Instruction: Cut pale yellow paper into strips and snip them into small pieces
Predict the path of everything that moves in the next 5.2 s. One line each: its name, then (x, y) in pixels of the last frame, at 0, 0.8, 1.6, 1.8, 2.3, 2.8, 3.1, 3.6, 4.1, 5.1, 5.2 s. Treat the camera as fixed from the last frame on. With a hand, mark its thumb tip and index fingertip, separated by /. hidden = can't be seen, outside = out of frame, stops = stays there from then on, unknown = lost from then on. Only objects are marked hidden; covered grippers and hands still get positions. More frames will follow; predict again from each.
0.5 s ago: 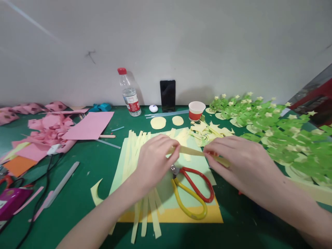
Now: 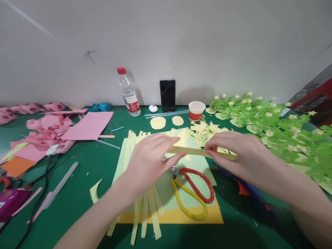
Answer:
wide pale yellow paper strip: (195, 151) (190, 160) (194, 176) (193, 180) (177, 155) (190, 157) (185, 169) (191, 173) (171, 153) (171, 175) (172, 180)
left hand: (177, 147)/(177, 144) (176, 158)/(178, 165) (189, 173)/(184, 167) (192, 168)/(189, 180) (162, 149)/(159, 159) (177, 160)/(176, 168) (182, 165)/(183, 174) (182, 174)/(184, 181) (151, 152)/(148, 160) (157, 174)/(155, 187) (170, 187)/(165, 204)
right hand: (209, 146)/(207, 157) (206, 155)/(207, 165) (208, 174)/(217, 183) (203, 173)/(209, 181) (225, 138)/(226, 143) (213, 147)/(212, 155) (195, 160)/(193, 167) (199, 165)/(201, 175) (232, 139)/(236, 148) (161, 177)/(161, 179) (158, 179)/(159, 179)

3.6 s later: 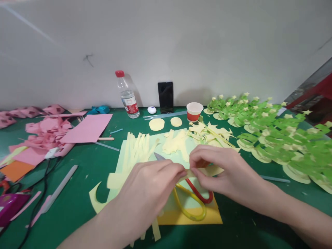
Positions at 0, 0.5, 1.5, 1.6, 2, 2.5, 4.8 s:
scissors with red and yellow handles: (187, 190) (187, 190) (187, 190) (187, 190) (183, 191) (196, 195) hidden
wide pale yellow paper strip: (188, 173) (168, 154) (170, 176) (170, 181) (161, 190) (159, 190) (152, 146)
left hand: (179, 174)/(181, 181) (148, 153)/(145, 161) (155, 175)/(153, 188) (168, 187)/(163, 205) (173, 206)/(175, 202) (163, 202)/(172, 188) (149, 136)/(149, 138)
right hand: (196, 165)/(197, 176) (228, 140)/(231, 147) (159, 178)/(160, 180) (157, 180)/(158, 181) (190, 200)/(181, 186) (200, 206)/(187, 182) unknown

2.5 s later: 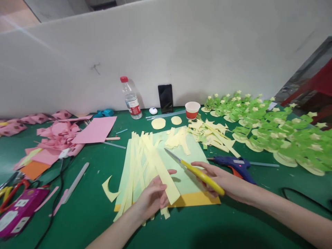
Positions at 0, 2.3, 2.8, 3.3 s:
wide pale yellow paper strip: (164, 176) (157, 138) (160, 141) (166, 149)
left hand: (168, 184)/(175, 175) (154, 130)/(154, 132) (160, 133)/(158, 135) (173, 144)/(170, 144)

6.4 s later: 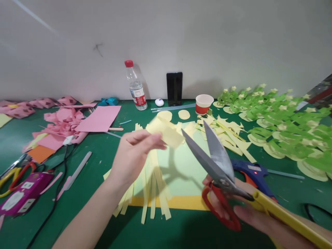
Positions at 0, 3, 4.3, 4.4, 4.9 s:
scissors with red and yellow handles: (228, 184) (218, 185) stops
wide pale yellow paper strip: (165, 131) (213, 142) (216, 171) (212, 170) (207, 170)
left hand: (164, 135)/(162, 141) (206, 175)/(195, 127) outside/(240, 221) (216, 181)/(220, 185) (194, 138)/(190, 159)
right hand: (220, 204)/(199, 191) (213, 147)/(232, 166) (206, 113)/(207, 124) (203, 119)/(207, 130) (204, 127)/(202, 135)

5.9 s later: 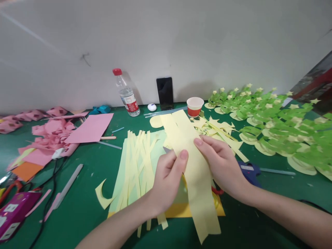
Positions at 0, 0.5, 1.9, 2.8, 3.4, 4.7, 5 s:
wide pale yellow paper strip: (193, 166) (190, 161) (187, 153) (195, 160) (195, 161) (191, 153) (191, 155)
left hand: (186, 150)/(179, 171) (182, 149)/(183, 172) (183, 145)/(175, 170) (188, 148)/(180, 174) (185, 152)/(184, 176) (189, 156)/(182, 179) (187, 155)/(184, 178)
right hand: (192, 140)/(208, 156) (199, 137)/(211, 157) (193, 140)/(200, 155) (196, 137)/(197, 150) (195, 135)/(196, 149) (190, 139)/(205, 154) (194, 141)/(207, 158)

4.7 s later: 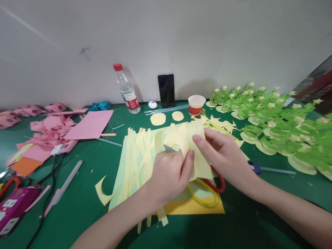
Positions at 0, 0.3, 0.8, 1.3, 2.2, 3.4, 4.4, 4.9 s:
wide pale yellow paper strip: (193, 151) (193, 153) (194, 156) (195, 163) (194, 160) (200, 164) (190, 155) (150, 137)
curled pale yellow paper strip: hidden hidden hidden hidden hidden hidden (209, 151) (206, 141)
left hand: (191, 153)/(183, 176) (189, 152)/(185, 175) (190, 153)/(188, 175) (191, 151)/(187, 178) (188, 154)/(182, 180) (195, 163)/(194, 189) (191, 155)/(191, 189) (155, 128)/(165, 162)
right hand: (193, 136)/(207, 152) (197, 138)/(210, 156) (197, 142)/(208, 161) (199, 144)/(208, 165) (197, 155)/(214, 175) (197, 176)/(203, 177) (193, 158)/(202, 170) (194, 150)/(195, 162)

